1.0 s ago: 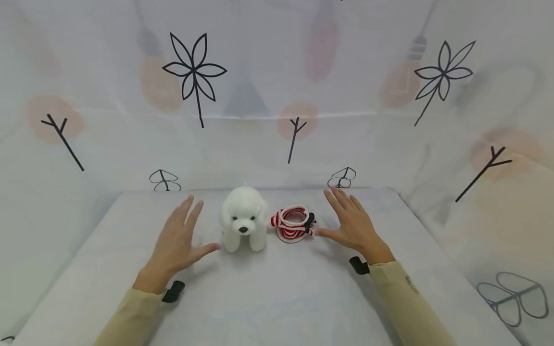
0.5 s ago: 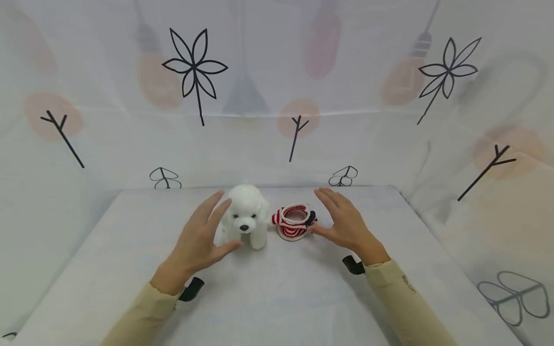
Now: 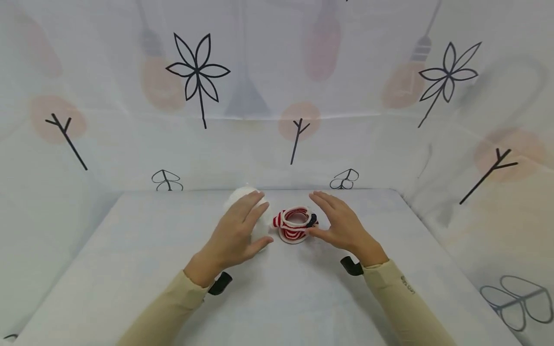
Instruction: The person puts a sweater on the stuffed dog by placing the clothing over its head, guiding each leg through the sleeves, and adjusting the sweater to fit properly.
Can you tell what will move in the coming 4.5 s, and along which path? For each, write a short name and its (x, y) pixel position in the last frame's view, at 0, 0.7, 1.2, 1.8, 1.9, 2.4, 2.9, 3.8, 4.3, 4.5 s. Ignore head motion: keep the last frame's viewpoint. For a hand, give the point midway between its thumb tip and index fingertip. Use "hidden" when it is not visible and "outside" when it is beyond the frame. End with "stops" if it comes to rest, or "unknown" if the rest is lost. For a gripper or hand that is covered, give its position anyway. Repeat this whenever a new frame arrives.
white stuffed dog: (241, 200) (241, 200) (241, 200) (241, 200) (241, 200) (241, 200) (241, 200) (241, 200) (241, 200) (238, 216)
red and white striped sweater: (294, 225) (294, 225) (299, 225) (298, 227) (299, 227) (312, 228) (302, 201) (245, 196) (244, 200) (245, 201)
left hand: (277, 223) (307, 227) (306, 224) (301, 229) (301, 230) (314, 229) (304, 204) (242, 198) (244, 211) (244, 216)
right hand: (317, 214) (316, 216) (314, 220) (313, 229) (315, 230) (328, 226) (323, 202) (265, 195) (261, 207) (262, 211)

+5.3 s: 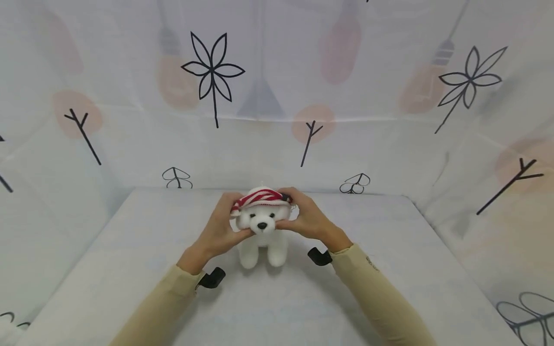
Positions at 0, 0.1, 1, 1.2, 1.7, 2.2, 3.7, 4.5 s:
white stuffed dog: (262, 229) (266, 230) (272, 232) stops
red and white striped sweater: (261, 198) (265, 198) (272, 210) (273, 211) (275, 210) (273, 218) stops
left hand: (261, 217) (264, 217) (272, 221) stops
right hand: (283, 210) (285, 211) (290, 217) (290, 217) (291, 218) (289, 222) (287, 220) (290, 215)

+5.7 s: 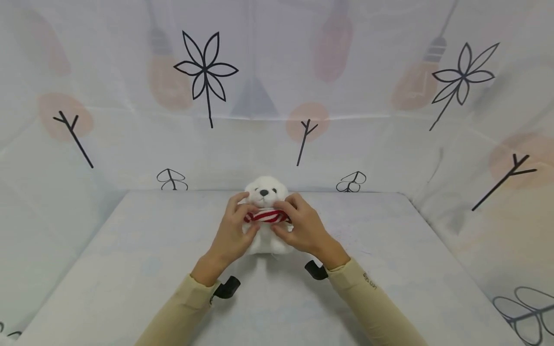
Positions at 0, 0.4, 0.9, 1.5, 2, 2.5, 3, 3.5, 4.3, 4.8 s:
red and white striped sweater: (267, 215) (268, 212) (268, 210) (264, 209) (265, 205) (268, 204) (274, 204) (270, 204) (269, 208) (264, 212)
right hand: (281, 218) (283, 216) (285, 214) (280, 220) (276, 224) (269, 235) (267, 238) (270, 238) (273, 234) (274, 225)

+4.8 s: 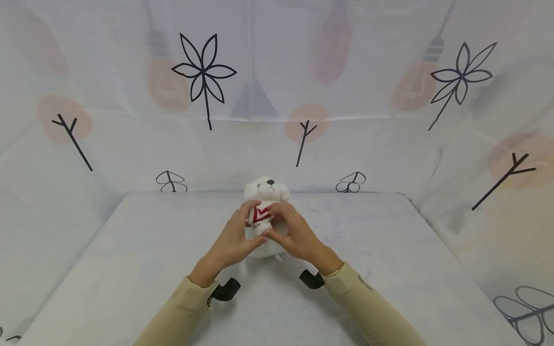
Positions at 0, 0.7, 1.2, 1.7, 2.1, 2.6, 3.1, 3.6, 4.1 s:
white stuffed dog: (265, 223) (270, 217) (274, 215) (279, 226) (279, 229) (281, 232) (276, 247) stops
red and white striped sweater: (263, 213) (266, 221) (270, 222) (271, 225) (274, 226) (271, 227) (274, 229) (275, 235) (276, 237)
left hand: (271, 221) (266, 220) (270, 228) (268, 229) (270, 231) (271, 229) (271, 228) (269, 232) (273, 233)

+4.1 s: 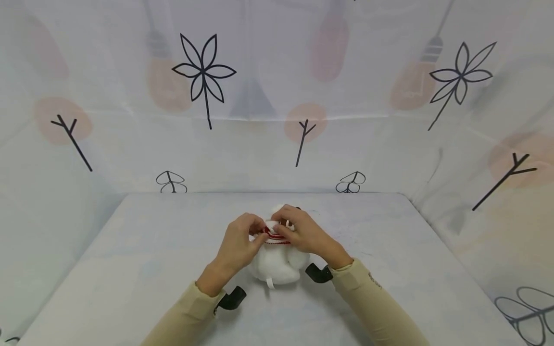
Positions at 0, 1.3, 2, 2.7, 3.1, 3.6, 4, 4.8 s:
white stuffed dog: (277, 249) (277, 250) (272, 247) (263, 244) (265, 239) (259, 237) stops
red and white striped sweater: (275, 236) (277, 240) (270, 237) (261, 230) (255, 228) (264, 218) stops
left hand: (273, 233) (272, 230) (270, 222) (259, 219) (272, 226) (261, 220) stops

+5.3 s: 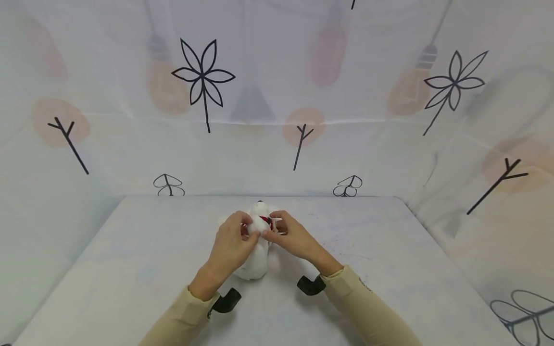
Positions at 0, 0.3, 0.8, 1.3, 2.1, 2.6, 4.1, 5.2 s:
white stuffed dog: (259, 242) (260, 243) (266, 243) (269, 242) (267, 250) (267, 251) (271, 253) (272, 250)
red and white striped sweater: (267, 222) (270, 224) (270, 222) (269, 225) (266, 231) (266, 233) (267, 236) (267, 238)
left hand: (262, 229) (269, 231) (272, 237) (270, 231) (272, 228) (275, 229) (277, 238) (279, 237)
right hand: (274, 225) (275, 225) (277, 223) (276, 223) (276, 227) (275, 229) (282, 232) (283, 229)

